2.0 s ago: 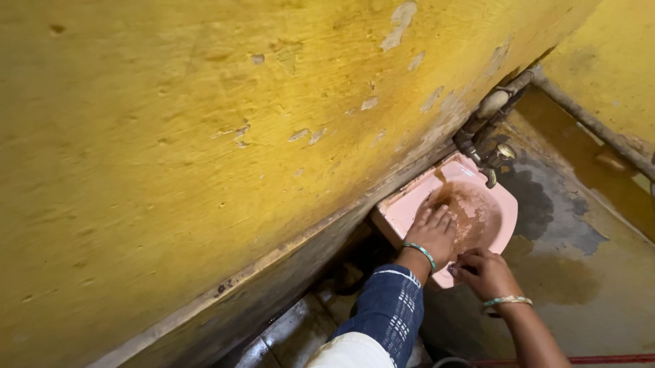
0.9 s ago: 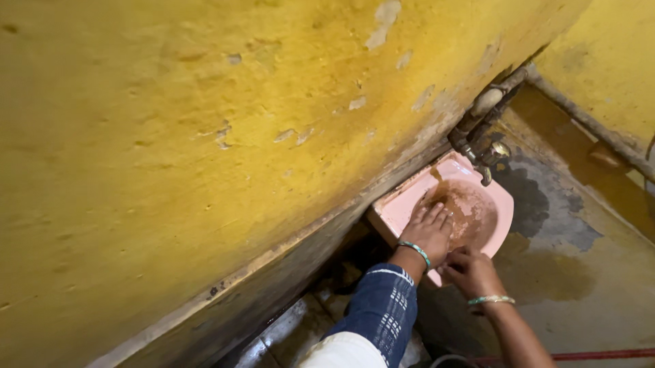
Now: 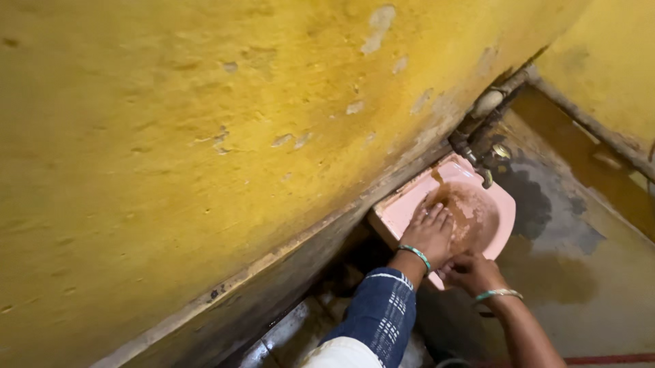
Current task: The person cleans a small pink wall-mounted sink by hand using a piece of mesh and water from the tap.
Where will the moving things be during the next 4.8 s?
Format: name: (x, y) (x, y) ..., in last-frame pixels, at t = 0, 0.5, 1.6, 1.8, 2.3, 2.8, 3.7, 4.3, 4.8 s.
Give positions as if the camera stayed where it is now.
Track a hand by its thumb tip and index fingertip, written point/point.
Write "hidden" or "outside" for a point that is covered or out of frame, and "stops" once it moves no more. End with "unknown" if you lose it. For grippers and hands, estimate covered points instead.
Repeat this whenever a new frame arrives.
steel mesh scrubber: (447, 269) hidden (448, 262) (445, 267) (461, 261) (457, 267) (450, 268) (443, 271) (476, 230)
left hand: (451, 236)/(448, 215) (454, 238)/(451, 215) (436, 227)/(431, 203) (439, 230)/(423, 209) (437, 232)/(415, 216) (438, 239)/(414, 218) (437, 236)/(413, 216) (438, 234)/(412, 212) (467, 216)/(454, 191)
right hand: (444, 276)/(446, 270) (448, 269)/(456, 266) (451, 264)/(457, 259) (448, 273)/(452, 268) (459, 264)/(468, 262) (456, 271)/(463, 268) (451, 271)/(456, 269) (448, 275)/(449, 270) (484, 222)/(481, 226)

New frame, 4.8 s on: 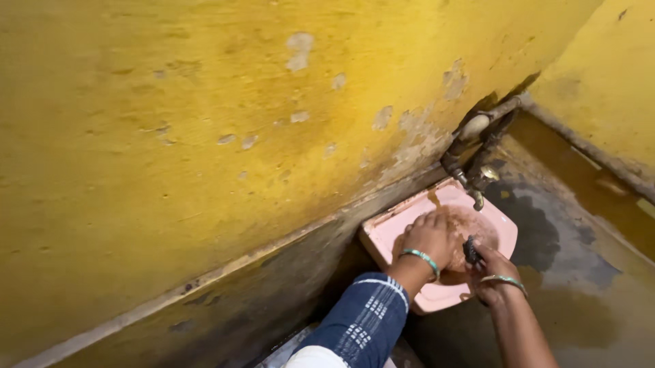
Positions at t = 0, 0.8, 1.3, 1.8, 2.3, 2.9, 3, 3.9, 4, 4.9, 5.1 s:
steel mesh scrubber: (471, 250) (462, 235) (458, 233) (454, 232) (449, 231) (458, 236) (459, 237) (441, 236) (452, 229) (439, 251) (440, 247)
left hand: (455, 234)/(443, 209) (489, 196)/(474, 173) (488, 192)/(466, 179) (490, 193)/(471, 181) (487, 194)/(468, 177) (505, 177)/(490, 165) (508, 179)/(495, 168) (452, 203)/(438, 191) (443, 209)/(431, 201) (434, 226)/(429, 230) (436, 226)/(433, 229)
right hand: (478, 242)/(475, 246) (464, 215)/(451, 216) (457, 199)/(442, 199) (458, 192)/(440, 188) (450, 197)/(434, 197) (464, 183)/(455, 181) (461, 183)/(454, 181) (443, 215)/(438, 214) (448, 212)/(441, 213) (460, 214)/(455, 210) (459, 223)/(454, 222)

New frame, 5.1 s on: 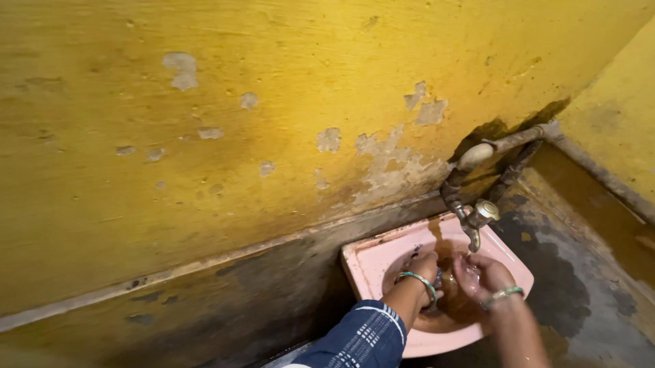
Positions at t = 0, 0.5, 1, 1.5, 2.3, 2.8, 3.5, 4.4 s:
steel mesh scrubber: (438, 278) (456, 283) (457, 278) (451, 277) hidden hidden (417, 273) (396, 261)
left hand: (435, 254)/(434, 257) (454, 254)/(457, 264) (456, 253)/(460, 263) (451, 250)/(454, 258) (437, 245)/(437, 257) (441, 253)/(433, 261) (406, 271)/(409, 249) (380, 261)/(386, 250)
right hand: (468, 255)/(462, 253) (512, 207)/(509, 195) (467, 198)/(481, 201) (463, 198)/(481, 202) (439, 270)/(429, 257) (432, 263)/(427, 260) (425, 261)/(421, 262) (396, 263)/(401, 261)

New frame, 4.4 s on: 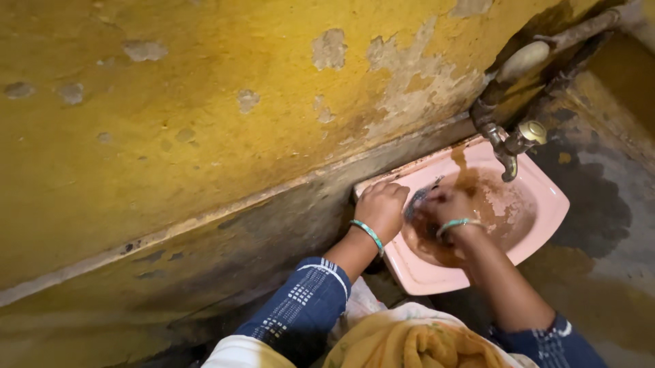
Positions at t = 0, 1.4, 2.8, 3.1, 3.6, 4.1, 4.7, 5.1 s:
steel mesh scrubber: (418, 202) (414, 199) (419, 193) (424, 188) (425, 187) (429, 185) (421, 192) (420, 193)
left hand: (401, 205)/(407, 193) (398, 205)/(401, 197) (406, 235)/(397, 203) (400, 229)/(400, 204) (410, 227)/(409, 197) (417, 216)/(414, 193) (414, 224)/(406, 210) (413, 224)/(405, 213)
right hand: (418, 205)/(423, 203) (414, 197)/(418, 194) (418, 203)/(421, 195) (421, 196)/(426, 188) (425, 191)/(432, 190) (430, 192)/(435, 186) (420, 203)/(424, 192) (418, 202)/(422, 193)

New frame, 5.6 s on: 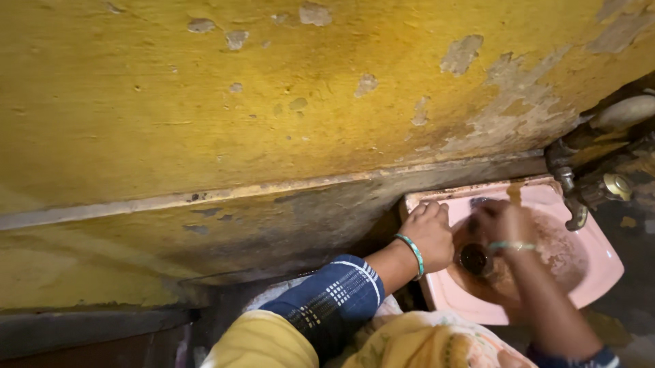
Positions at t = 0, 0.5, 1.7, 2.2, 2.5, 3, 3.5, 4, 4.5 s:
steel mesh scrubber: (479, 205) (485, 222) hidden hidden (473, 228) (474, 225) (471, 229) (472, 227) (468, 225)
left hand: (450, 245)/(441, 233) (447, 242)/(438, 230) (458, 241)/(457, 223) (466, 242)/(459, 216) (464, 248)/(459, 227) (464, 249)/(457, 227) (455, 241)/(451, 229) (456, 246)/(452, 233) (457, 238)/(452, 228)
right hand: (476, 211)/(480, 208) (491, 222)/(496, 213) (457, 255)/(452, 251) (455, 265)/(456, 259) (468, 232)/(469, 236) (469, 236)/(469, 237) (464, 235)/(463, 235) (462, 237)/(462, 239) (461, 240)/(458, 240)

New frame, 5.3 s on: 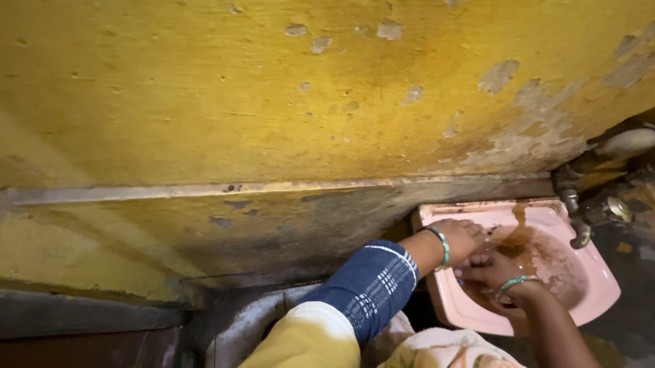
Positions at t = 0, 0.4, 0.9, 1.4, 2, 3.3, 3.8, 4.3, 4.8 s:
steel mesh scrubber: (463, 270) (467, 278) (466, 292) (481, 282) (523, 264) (487, 251) (481, 269) (490, 267) hidden
brass tap knob: (617, 210) (617, 210) (617, 210) (617, 210) (597, 212) (576, 207) stops
left hand: (465, 261)/(487, 236) (461, 248)/(473, 232) (457, 247)/(472, 227) (462, 249)/(475, 230) (595, 226)/(600, 185) (480, 237)/(482, 245) (484, 250)/(491, 257) (492, 255)/(497, 262) (501, 248)/(501, 253)
right hand: (458, 274)/(458, 274) (467, 274)/(461, 266) (467, 291)/(460, 288) (489, 283)/(484, 279) (546, 242)/(532, 242) (525, 249)/(525, 248) (520, 231)/(506, 231) (516, 265)/(512, 273) (540, 250)/(536, 243)

